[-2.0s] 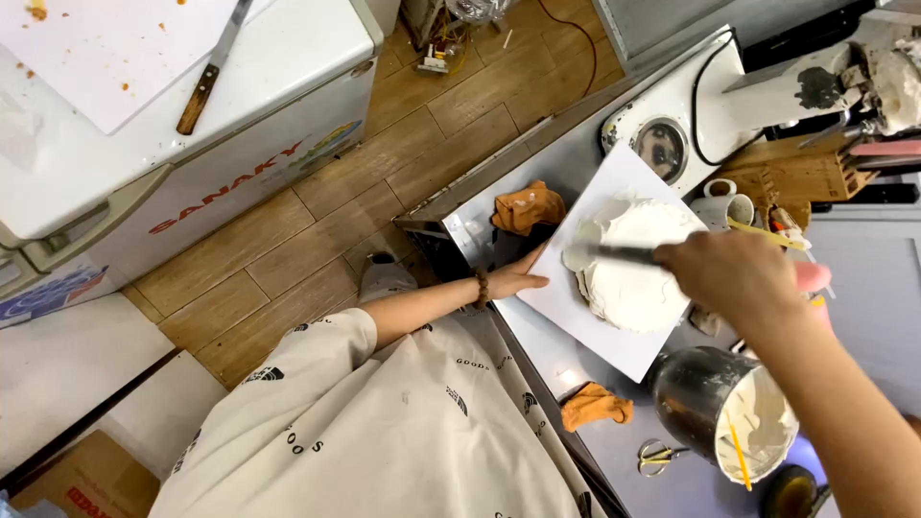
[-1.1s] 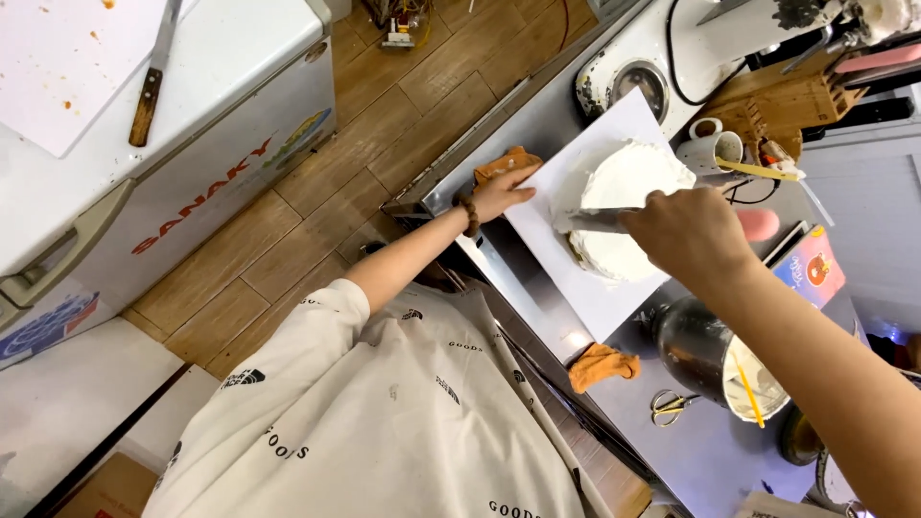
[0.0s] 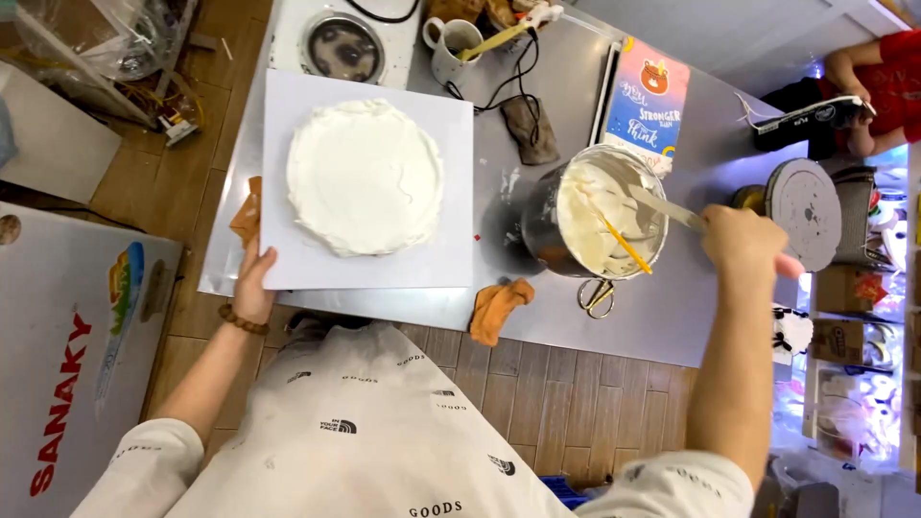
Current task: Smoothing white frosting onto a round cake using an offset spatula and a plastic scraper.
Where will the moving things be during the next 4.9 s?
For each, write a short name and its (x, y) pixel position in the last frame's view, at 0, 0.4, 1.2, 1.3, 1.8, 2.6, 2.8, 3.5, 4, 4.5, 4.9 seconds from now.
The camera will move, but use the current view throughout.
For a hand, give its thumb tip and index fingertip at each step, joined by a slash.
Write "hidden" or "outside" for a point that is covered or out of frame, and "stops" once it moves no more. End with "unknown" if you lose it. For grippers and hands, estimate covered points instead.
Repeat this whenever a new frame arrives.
offset spatula with pink handle: (708, 226) (668, 239) (670, 217) (648, 198) (351, 172) (321, 139) (347, 164) (325, 129) (343, 135) (365, 148) (370, 144)
round frosted cake on square white board: (366, 180) (367, 191) (386, 189) (393, 185) (389, 180) (384, 182) (384, 176) (379, 173) (392, 162) (399, 151) (408, 157)
left hand: (274, 249)/(272, 222) (263, 246)/(264, 223) (280, 233)/(278, 205) (284, 223)/(284, 197) (355, 293)/(368, 259) (378, 299)/(381, 263) (378, 299)/(381, 261) (366, 293)/(373, 262) (288, 223)/(328, 210) (289, 236)/(361, 218) (277, 235)/(349, 215)
right hand: (711, 210)/(704, 201) (667, 229)/(657, 228) (682, 243)/(673, 221) (661, 236)/(652, 206) (345, 179)/(349, 172) (318, 158)/(321, 149) (344, 170)/(342, 165) (316, 135)/(328, 138) (340, 142)/(338, 147) (363, 152)/(371, 152) (363, 151)/(377, 152)

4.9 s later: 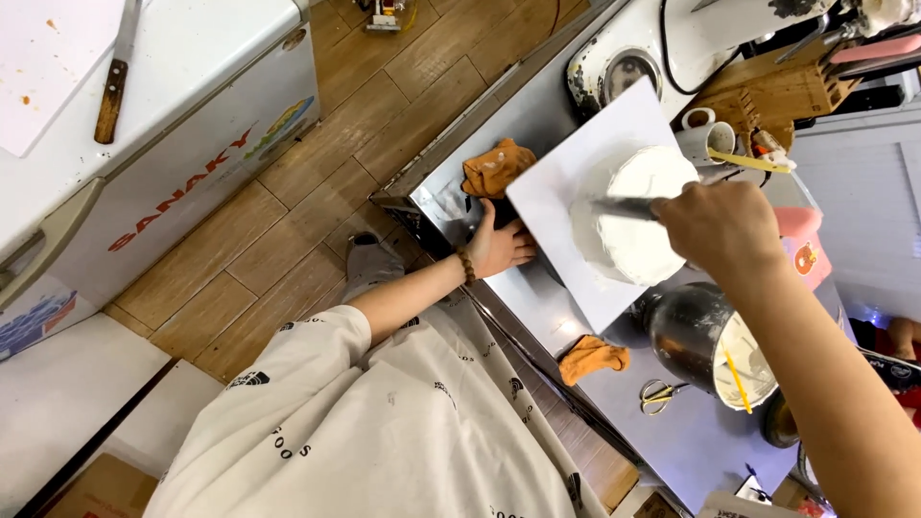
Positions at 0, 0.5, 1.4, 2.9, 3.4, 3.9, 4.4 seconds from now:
offset spatula with pink handle: (679, 211) (675, 241) (672, 209) (665, 209) (677, 215) (671, 248) (663, 258)
left hand: (481, 198)/(532, 217) (477, 189)/(535, 197) (505, 221)/(554, 251) (491, 204)/(540, 224) (482, 160)/(535, 182) (495, 144)/(516, 152) (485, 158)/(528, 159)
right hand: (675, 214)/(673, 218) (677, 242)/(668, 237) (660, 208)/(655, 211) (657, 214)/(652, 207) (673, 221)/(671, 214) (673, 252)/(672, 252) (657, 264)/(659, 264)

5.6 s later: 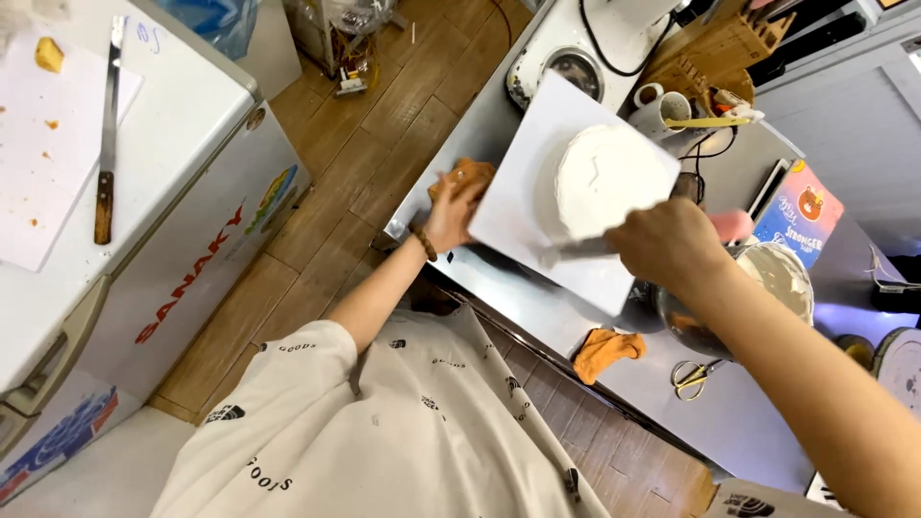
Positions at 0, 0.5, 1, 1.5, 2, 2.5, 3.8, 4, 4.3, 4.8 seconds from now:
offset spatula with pink handle: (633, 242) (748, 317) (684, 372) (745, 334) (645, 451) (835, 343) (761, 305) (780, 313) (861, 303) (744, 205)
round frosted cake on square white board: (597, 184) (601, 194) (608, 181) (606, 180) (611, 175) (593, 174) (571, 166) (580, 165) (570, 162) (561, 192)
left hand: (439, 172)/(489, 178) (486, 200)/(502, 207) (500, 213)/(508, 228) (496, 214)/(511, 225) (504, 216)/(520, 226) (439, 176)/(514, 194) (446, 206)/(517, 215) (454, 209)/(525, 215) (487, 222)/(537, 248) (413, 196)/(471, 195)
right hand: (632, 248)/(639, 250) (723, 343)/(747, 332) (653, 393)/(674, 382) (732, 344)/(774, 354) (654, 457)/(656, 444) (842, 358)/(839, 358) (761, 296)/(757, 307) (788, 312)/(775, 322) (866, 334)/(856, 307) (780, 264)/(767, 214)

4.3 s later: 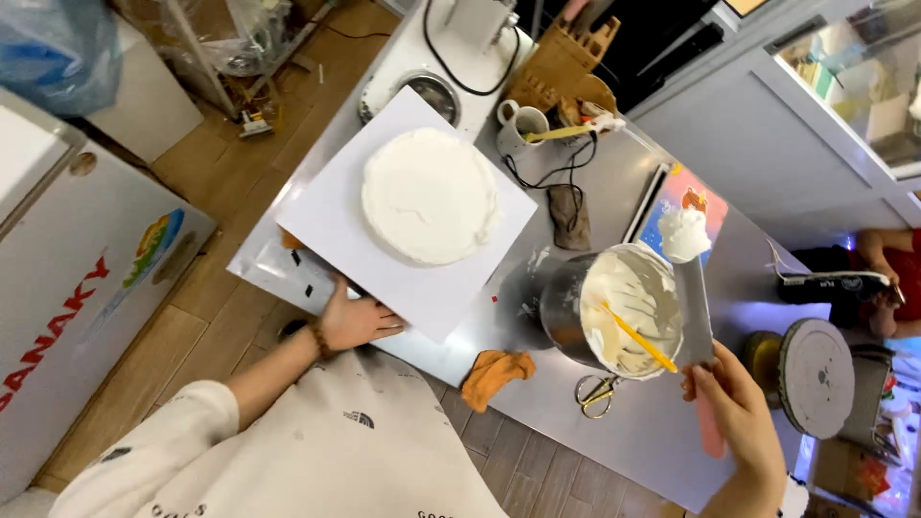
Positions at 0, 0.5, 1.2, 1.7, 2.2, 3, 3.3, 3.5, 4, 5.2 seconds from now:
offset spatula with pink handle: (698, 338) (501, 247) (307, 176) (357, 152) (352, 147) (318, 106) (337, 122) (351, 149) (359, 173) (369, 187)
round frosted cake on square white board: (424, 200) (415, 231) (412, 243) (414, 224) (390, 218) (402, 223) (402, 226) (404, 229) (403, 225) (431, 224)
left hand: (333, 266)/(400, 290) (251, 241)/(330, 237) (249, 241)/(323, 236) (257, 251)/(338, 252) (237, 247)/(324, 243) (317, 267)/(337, 248) (294, 246)/(348, 245) (286, 238)/(344, 236) (311, 251)/(346, 243) (351, 261)/(366, 250)
right hand: (702, 372)/(696, 343) (537, 310)/(516, 257) (325, 188)/(325, 167) (375, 160)/(376, 141) (372, 152)/(375, 132) (311, 115)/(331, 110) (330, 129)/(348, 121) (341, 153)/(358, 148) (359, 181)/(354, 180) (360, 193)/(379, 194)

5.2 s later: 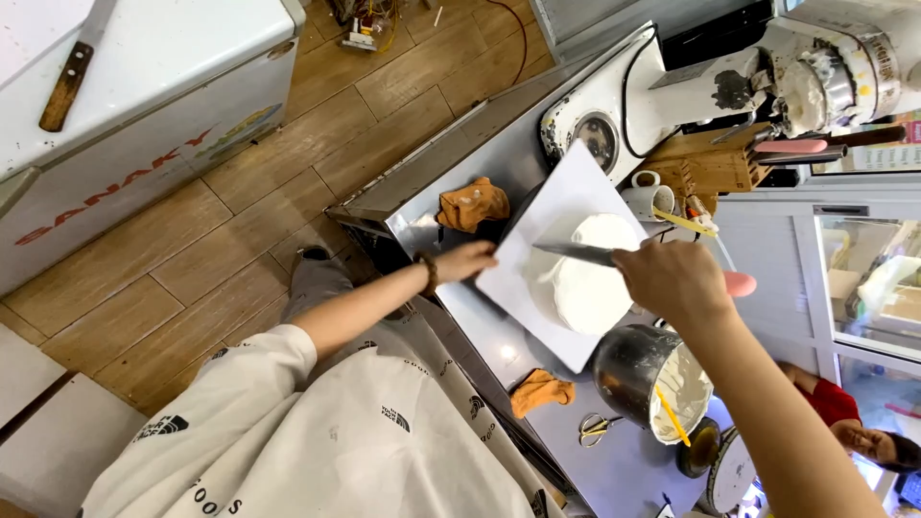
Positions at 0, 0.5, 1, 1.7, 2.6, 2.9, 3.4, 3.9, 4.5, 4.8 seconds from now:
offset spatula with pink handle: (630, 262) (624, 255) (609, 276) (623, 244) (693, 416) (671, 410) (716, 456) (675, 332) (640, 267) (648, 239)
round frosted cake on square white board: (587, 272) (579, 262) (577, 257) (573, 251) (585, 248) (592, 259) (589, 261) (593, 277) (589, 269) (584, 273)
left hand: (501, 268)/(504, 258) (472, 238)/(503, 270) (452, 217)/(495, 233) (439, 197)/(485, 214) (448, 264)/(507, 274) (453, 273)/(517, 274) (465, 263)/(509, 264) (493, 237)/(509, 245) (482, 235)/(501, 240) (485, 251)/(503, 260)
right hand: (626, 266)/(629, 268) (631, 264)/(621, 247) (615, 279)/(608, 273) (621, 267)/(606, 247) (694, 413)/(690, 409) (673, 406)/(664, 412) (725, 475)/(711, 458) (685, 347)/(667, 320) (639, 274)/(630, 263) (643, 241)/(637, 236)

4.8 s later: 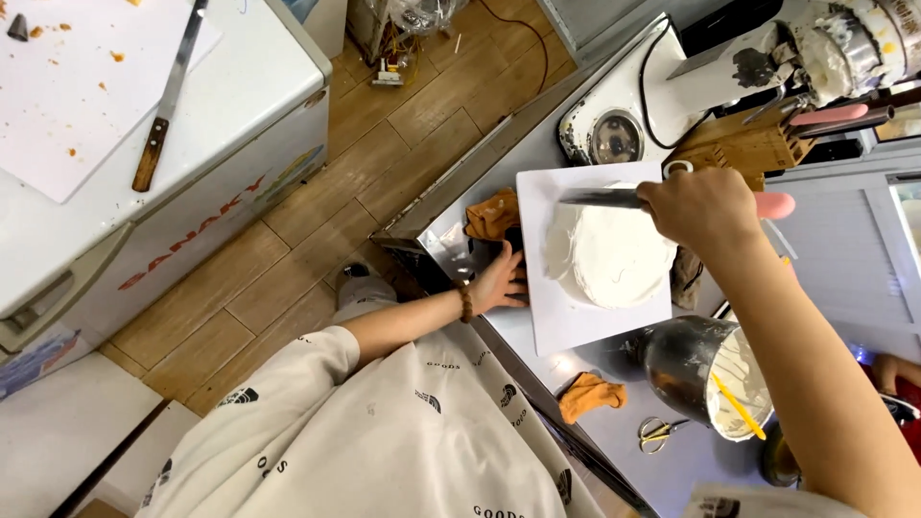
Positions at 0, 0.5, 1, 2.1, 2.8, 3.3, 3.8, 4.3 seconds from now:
offset spatula with pink handle: (662, 200) (644, 236) (655, 206) (832, 431) (786, 423) (757, 352) (713, 243) (688, 245)
round frosted cake on square white board: (612, 249) (613, 235) (616, 236) (633, 258) (634, 256) (643, 253) (649, 260) (641, 259)
left hand: (505, 241)/(530, 249) (485, 218)/(517, 221) (477, 221)/(522, 241) (531, 236)/(543, 242) (552, 276)/(547, 270) (559, 285)/(551, 256) (567, 264)/(558, 240) (561, 275)/(555, 263)
right hand: (655, 202)/(651, 199) (639, 239)/(625, 229) (656, 213)/(637, 199) (846, 441)/(832, 436) (793, 425)/(785, 437) unknown

